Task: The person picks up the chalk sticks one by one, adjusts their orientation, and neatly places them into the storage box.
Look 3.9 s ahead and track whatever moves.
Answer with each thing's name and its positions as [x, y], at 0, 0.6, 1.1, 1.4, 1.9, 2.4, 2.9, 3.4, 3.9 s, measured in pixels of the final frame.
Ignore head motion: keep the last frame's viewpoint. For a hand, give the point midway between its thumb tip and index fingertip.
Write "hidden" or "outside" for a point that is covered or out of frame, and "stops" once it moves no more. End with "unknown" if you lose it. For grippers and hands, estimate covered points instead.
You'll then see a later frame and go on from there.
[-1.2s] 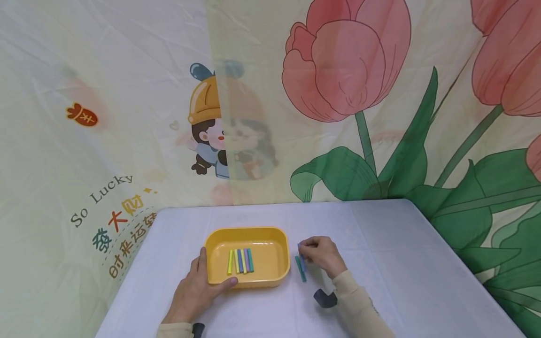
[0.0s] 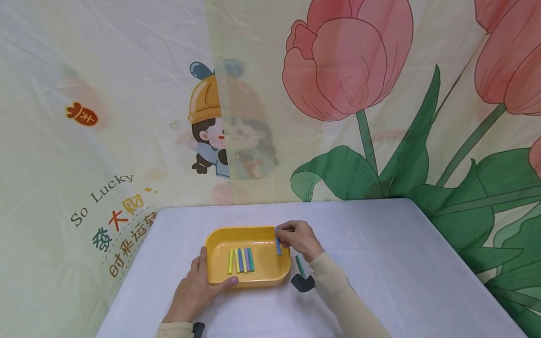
blue chalk stick: [278, 245] [263, 250] [258, 255] [256, 259] stops
right hand: [274, 233] [259, 239] [253, 244] [252, 248] [251, 251] [250, 252] [251, 253] [269, 250] [294, 250]

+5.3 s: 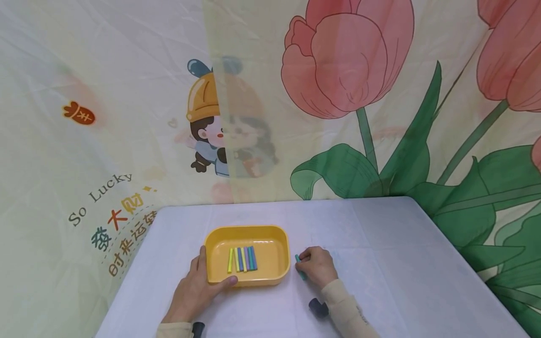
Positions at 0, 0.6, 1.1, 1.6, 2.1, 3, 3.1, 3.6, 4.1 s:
teal chalk stick: [300, 267] [300, 267] [300, 263] [297, 254] [283, 245] [258, 244] [257, 244] [254, 250] [257, 254]
right hand: [297, 265] [297, 265] [297, 258] [294, 249] [281, 239] [254, 240] [254, 242] [251, 247] [252, 250]

